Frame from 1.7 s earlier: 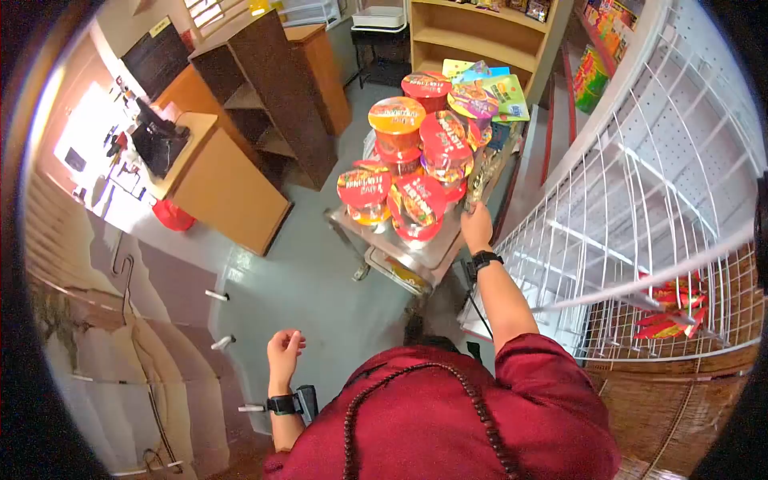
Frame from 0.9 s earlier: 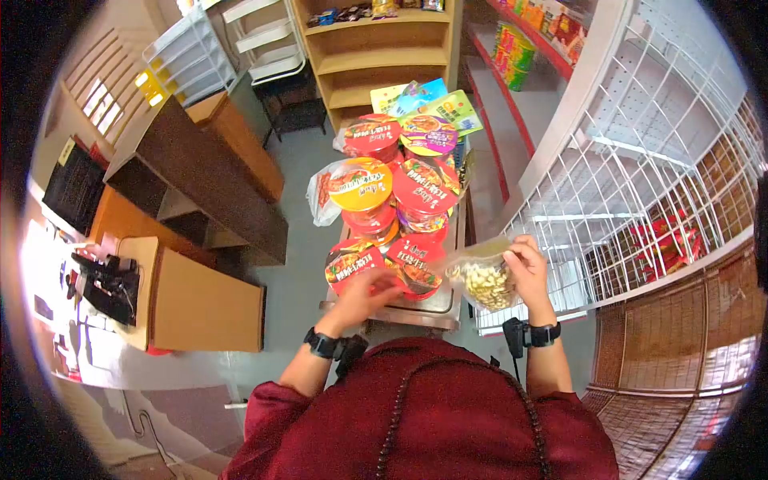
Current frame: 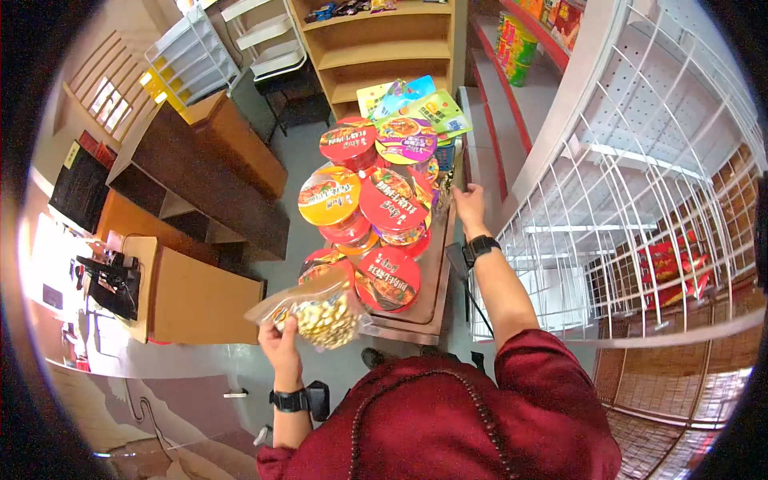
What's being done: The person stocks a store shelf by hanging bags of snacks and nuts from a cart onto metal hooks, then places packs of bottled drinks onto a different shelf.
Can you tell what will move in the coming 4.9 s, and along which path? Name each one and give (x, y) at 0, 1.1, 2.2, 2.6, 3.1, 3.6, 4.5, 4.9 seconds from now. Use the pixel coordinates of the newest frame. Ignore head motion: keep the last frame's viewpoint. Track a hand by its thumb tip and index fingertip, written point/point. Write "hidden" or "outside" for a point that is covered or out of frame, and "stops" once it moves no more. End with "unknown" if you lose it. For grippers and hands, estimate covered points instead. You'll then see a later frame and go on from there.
clear bag of nuts: (317, 312) (329, 420) (536, 473) (588, 436) (634, 386) (625, 355) (657, 347) (664, 345)
clear bag of nuts: (443, 198) (481, 377) outside (649, 453) (683, 387) (707, 335) (720, 288) (720, 286)
left hand: (291, 318)/(283, 304) (302, 411)/(297, 397) (555, 459)/(561, 447) (600, 418)/(602, 410) (650, 363)/(650, 353) (636, 330)/(634, 320) (660, 326)/(659, 322) (667, 327)/(664, 323)
right hand: (453, 185)/(465, 185) (556, 350)/(547, 338) (611, 449)/(603, 443) (629, 425)/(622, 416) (632, 388)/(636, 370) (689, 343)/(689, 335) (699, 298)/(699, 291) (698, 295)/(699, 288)

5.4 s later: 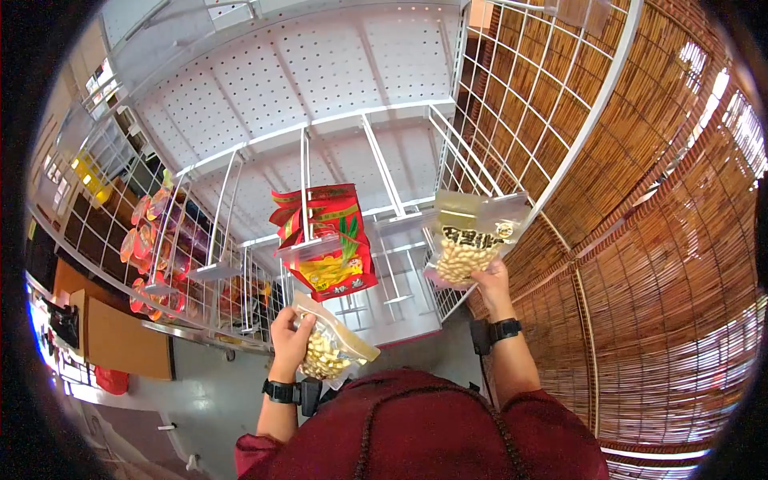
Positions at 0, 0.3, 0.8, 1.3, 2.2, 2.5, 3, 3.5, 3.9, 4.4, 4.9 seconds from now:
clear bag of nuts: (329, 343) (331, 344) (329, 348) (333, 345) (391, 312) (414, 291) (384, 319) (407, 303) (464, 274) (470, 249) (469, 233)
clear bag of nuts: (472, 239) (475, 228) (470, 232) (464, 221) (460, 222) (460, 222) (460, 222) (460, 222) (460, 222) (460, 222) hidden
left hand: (311, 317)/(307, 313) (314, 316)/(310, 310) (310, 321)/(306, 315) (313, 320)/(308, 317) (366, 292)/(363, 297) (378, 297)/(366, 282) (400, 349)/(375, 284) (395, 327)/(399, 302) (408, 339)/(417, 315) (383, 337)/(391, 322) (374, 338)/(382, 323)
right hand: (470, 272)/(474, 255) (474, 259)/(480, 241) (472, 262)/(476, 245) (474, 243)/(466, 236) (399, 348)/(388, 318) (413, 323)/(410, 297) (402, 359)/(396, 304) (415, 347)/(416, 279) (444, 317)/(478, 265) (448, 282)/(500, 247) (450, 264)/(504, 233)

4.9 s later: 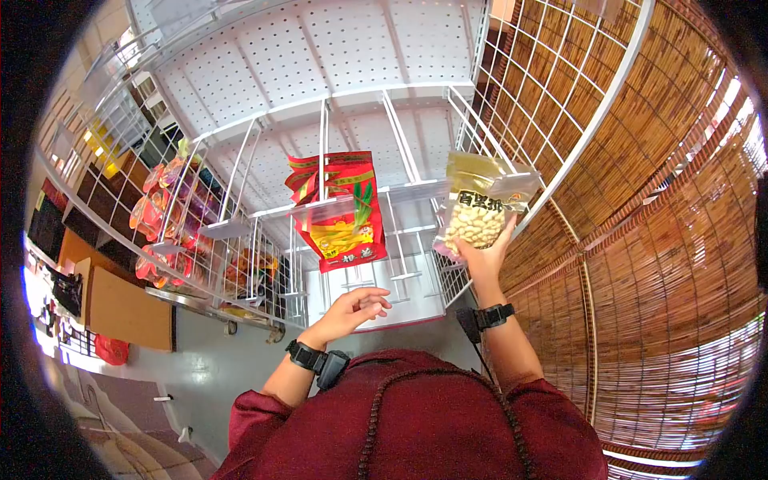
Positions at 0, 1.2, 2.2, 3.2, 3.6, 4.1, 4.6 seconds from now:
clear bag of nuts: (481, 210) (463, 217) (463, 217) hidden hidden hidden hidden
left hand: (379, 307)/(388, 293) (216, 386)/(220, 377) (125, 372)/(129, 369) (90, 286)/(93, 285) (96, 253)/(99, 253) (111, 197)/(115, 197) (136, 150)/(140, 150)
right hand: (460, 240)/(515, 214) (327, 343)/(326, 327) (155, 324)/(155, 317) (112, 263)/(114, 260) (119, 233)/(121, 231) (128, 193)/(131, 190) (148, 155)/(150, 154)

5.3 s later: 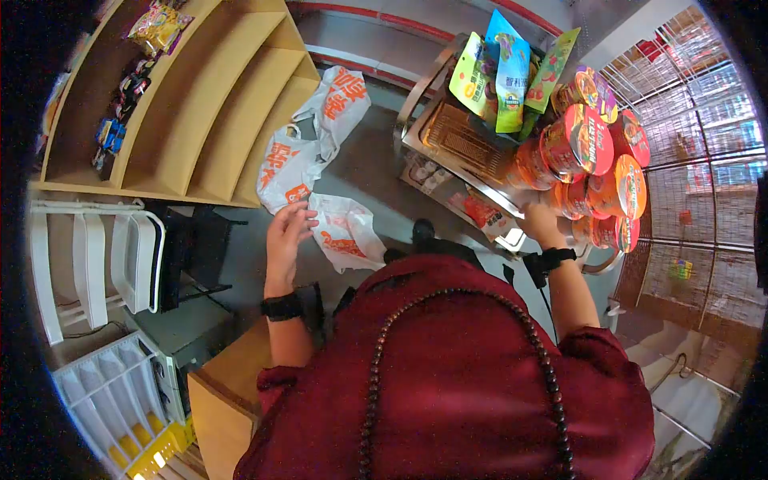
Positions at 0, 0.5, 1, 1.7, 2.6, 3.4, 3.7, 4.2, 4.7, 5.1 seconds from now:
four-pack of white drink bottles: (425, 175) (425, 175) (432, 182) (406, 213) (369, 270) (265, 246) (224, 231) (174, 107) (195, 38) (202, 24)
four-pack of white drink bottles: hidden hidden hidden hidden (436, 179) (326, 164) (283, 93) (305, 27) outside outside
left hand: (302, 211)/(307, 204) (340, 229)/(342, 230) (387, 312)/(384, 310) (390, 263)/(386, 261) (365, 284)/(371, 286) (257, 266)/(264, 246) (214, 250)/(222, 234) (162, 119)/(173, 108) (184, 44)/(195, 40) (188, 31)/(197, 30)
right hand: (518, 216)/(522, 213) (452, 228)/(458, 227) (437, 193)/(438, 182) (423, 242)/(423, 240) (434, 185)/(437, 180) (336, 187)/(328, 178) (288, 98)/(285, 102) (308, 29)/(308, 36) outside outside

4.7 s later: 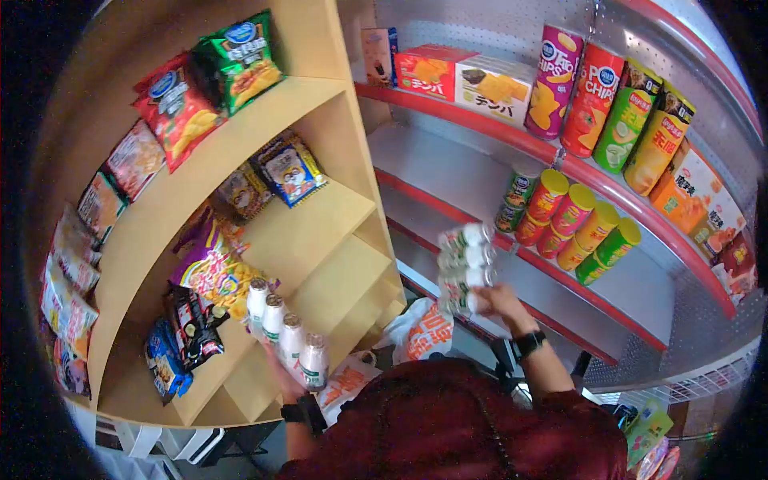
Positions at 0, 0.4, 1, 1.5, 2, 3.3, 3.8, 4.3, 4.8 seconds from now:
four-pack of white drink bottles: (286, 334) (296, 329) (301, 329) (329, 291) (376, 249) (471, 278) (465, 224) (423, 272) (378, 316)
four-pack of white drink bottles: (466, 269) (446, 170) (428, 161) stops
left hand: (270, 345)/(285, 331) (278, 343)/(289, 327) (284, 340)/(295, 324) (305, 300)/(314, 288) (375, 261)/(354, 247) (354, 310)/(355, 311) (348, 307)/(351, 308) (343, 302)/(339, 296) (366, 332)/(349, 312)
right hand: (475, 297)/(476, 291) (456, 183)/(460, 185) (441, 162)/(447, 158) (444, 187)/(452, 167) (411, 275)/(400, 264) (478, 295)/(482, 290) (484, 245)/(488, 246) (455, 277)/(456, 273) (402, 305)/(396, 295)

